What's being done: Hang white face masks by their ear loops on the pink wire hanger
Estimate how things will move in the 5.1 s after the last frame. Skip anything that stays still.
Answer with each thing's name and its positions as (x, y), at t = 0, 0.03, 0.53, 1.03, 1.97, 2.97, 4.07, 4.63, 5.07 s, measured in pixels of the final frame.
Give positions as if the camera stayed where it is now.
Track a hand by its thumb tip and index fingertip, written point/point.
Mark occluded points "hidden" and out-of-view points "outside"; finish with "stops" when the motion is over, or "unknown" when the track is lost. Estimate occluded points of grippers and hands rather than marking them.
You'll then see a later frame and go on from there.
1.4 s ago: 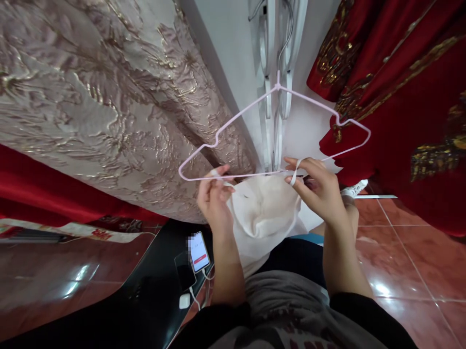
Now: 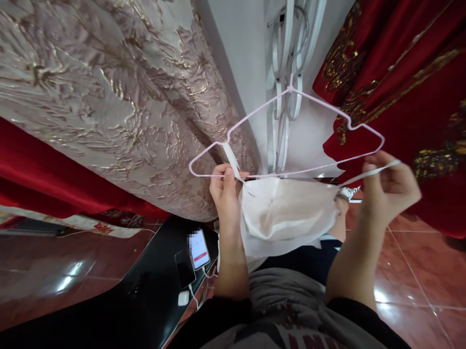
pink wire hanger: (289, 134) (289, 134) (286, 133) (296, 128) (284, 131) (280, 132) (285, 134) (283, 133) (281, 133)
white mask-like fabric piece with loops: (287, 212) (291, 212) (285, 213) (278, 207) (280, 214) (284, 206) (262, 213) (272, 217) (275, 217)
left hand: (230, 165)/(232, 169) (230, 165)/(232, 169) (232, 163)/(232, 169) (248, 172)/(251, 175) (228, 161)/(241, 175) (218, 154)/(228, 173) (187, 164)/(172, 155) (208, 133)/(217, 148) (223, 165)/(232, 171)
right hand: (360, 163)/(372, 154) (367, 159)/(380, 149) (333, 140)/(327, 123) (282, 176)/(277, 167) (323, 177)/(342, 162) (320, 134)/(319, 119) (293, 181)/(291, 177) (284, 179)/(284, 176) (285, 182)/(282, 176)

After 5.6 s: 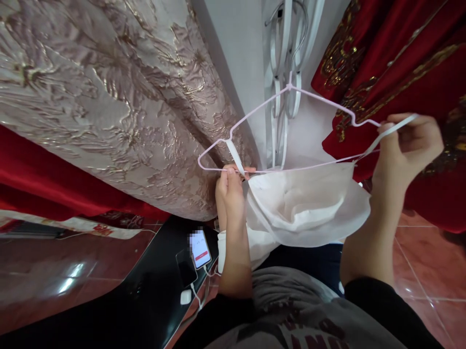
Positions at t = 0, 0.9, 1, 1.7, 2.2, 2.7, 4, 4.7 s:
white mask-like fabric piece with loops: (301, 206) (279, 209) (280, 209) (282, 207) (284, 209) (293, 201) (279, 212) (297, 203)
left hand: (230, 163)/(242, 175) (246, 183)/(255, 184) (235, 182)/(247, 182) (237, 164)/(238, 172) (232, 160)/(234, 168) (230, 159)/(231, 167) (218, 141)/(223, 155) (230, 165)/(240, 171)
right hand: (381, 124)/(386, 123) (289, 173)/(283, 167) (288, 172)/(280, 166) (312, 177)/(312, 168) (318, 170)/(321, 174) (382, 130)/(418, 115) (297, 172)/(289, 164) (370, 143)/(390, 119)

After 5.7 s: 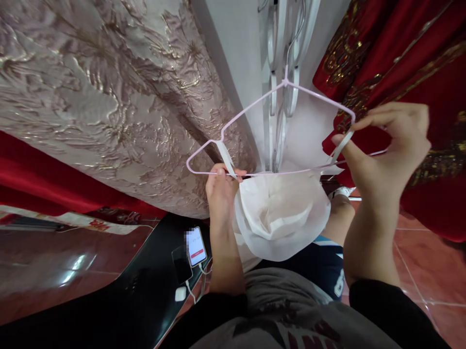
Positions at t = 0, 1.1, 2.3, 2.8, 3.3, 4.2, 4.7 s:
white mask-like fabric piece with loops: (280, 211) (260, 207) (276, 206) (272, 210) (288, 213) (261, 217) (268, 212)
left hand: (220, 166)/(229, 173) (210, 167)/(207, 162) (224, 165)/(232, 174) (218, 167)/(226, 177) (229, 167)/(237, 177) (214, 144)/(217, 153) (228, 161)/(229, 162)
right hand: (341, 132)/(351, 132) (275, 183)/(269, 172) (313, 174)/(319, 166) (343, 157)/(338, 142) (329, 153)/(338, 133) (290, 175)/(302, 172) (285, 181)/(297, 170)

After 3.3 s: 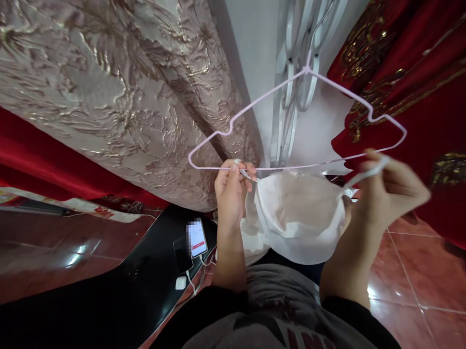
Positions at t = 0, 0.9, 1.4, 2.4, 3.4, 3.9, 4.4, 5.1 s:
pink wire hanger: (301, 122) (306, 124) (308, 123) (298, 123) (289, 124) (287, 122) (284, 123) (289, 124)
white mask-like fabric piece with loops: (297, 211) (269, 214) (275, 209) (279, 209) (267, 204) (277, 206) (274, 207) (294, 203)
left hand: (239, 160)/(246, 171) (225, 136)/(227, 145) (237, 155)/(236, 157) (231, 157)/(232, 164) (221, 160)/(226, 157) (227, 159)/(234, 166) stops
right hand: (344, 152)/(354, 132) (301, 173)/(313, 170) (295, 179)/(308, 168) (313, 172)/(315, 156) (295, 172)/(291, 171) (327, 172)/(324, 181) (316, 180)/(312, 178) (394, 134)/(417, 117)

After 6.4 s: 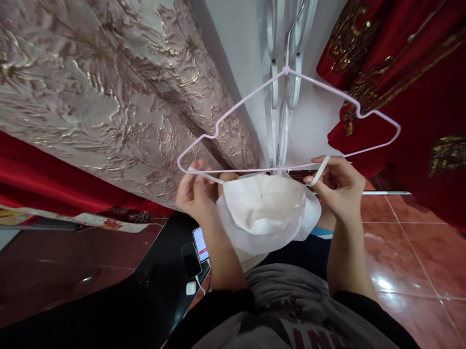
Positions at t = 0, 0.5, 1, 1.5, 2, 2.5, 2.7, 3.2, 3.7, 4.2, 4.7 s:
pink wire hanger: (287, 123) (287, 121) (287, 122) (285, 121) (285, 121) (282, 122) (292, 121) (289, 123) (271, 121) stops
white mask-like fabric piece with loops: (265, 209) (258, 213) (270, 213) (277, 211) (290, 203) (276, 206) (277, 204) (262, 204) (277, 203) (274, 205) (274, 207)
left hand: (201, 172)/(197, 167) (178, 165)/(161, 157) (198, 128)/(207, 143) (227, 160)/(226, 163) (223, 161)/(224, 168) (224, 161)/(226, 168) (238, 172)/(244, 173) (183, 162)/(166, 152) (222, 163)/(223, 163) (222, 163)/(222, 166) (220, 163)/(221, 166)
right hand: (300, 177)/(312, 164) (298, 179)/(311, 164) (293, 183)/(306, 166) (314, 175)/(331, 153) (345, 139)/(368, 119) (291, 177)/(289, 164) (299, 164)/(298, 165) (298, 164)/(298, 167) (315, 166)/(316, 163) (326, 152)/(321, 149) (330, 143)/(329, 129)

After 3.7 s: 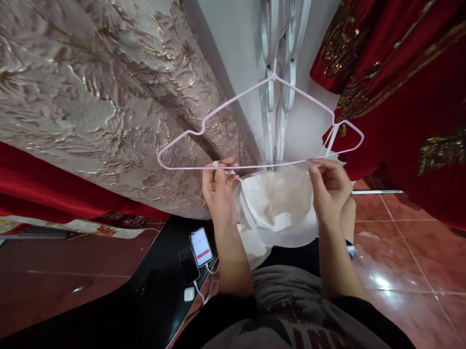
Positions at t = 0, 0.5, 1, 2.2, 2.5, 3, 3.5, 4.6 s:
pink wire hanger: (268, 124) (266, 126) (269, 126) (285, 126) (286, 125) (290, 121) (291, 123) (286, 125)
white mask-like fabric piece with loops: (275, 204) (273, 206) (273, 208) (259, 214) (266, 214) (274, 207) (292, 203) (275, 210)
left hand: (221, 165)/(222, 165) (221, 165)/(221, 168) (219, 165)/(220, 169) (191, 166)/(177, 159) (215, 145)/(216, 143) (224, 158)/(223, 163) (219, 161)/(217, 168) (215, 163)/(216, 169)
right hand: (312, 167)/(313, 164) (322, 154)/(317, 150) (326, 144)/(325, 132) (309, 159)/(309, 168) (305, 159)/(308, 167) (298, 173)/(306, 155) (349, 154)/(382, 115) (332, 144)/(353, 112)

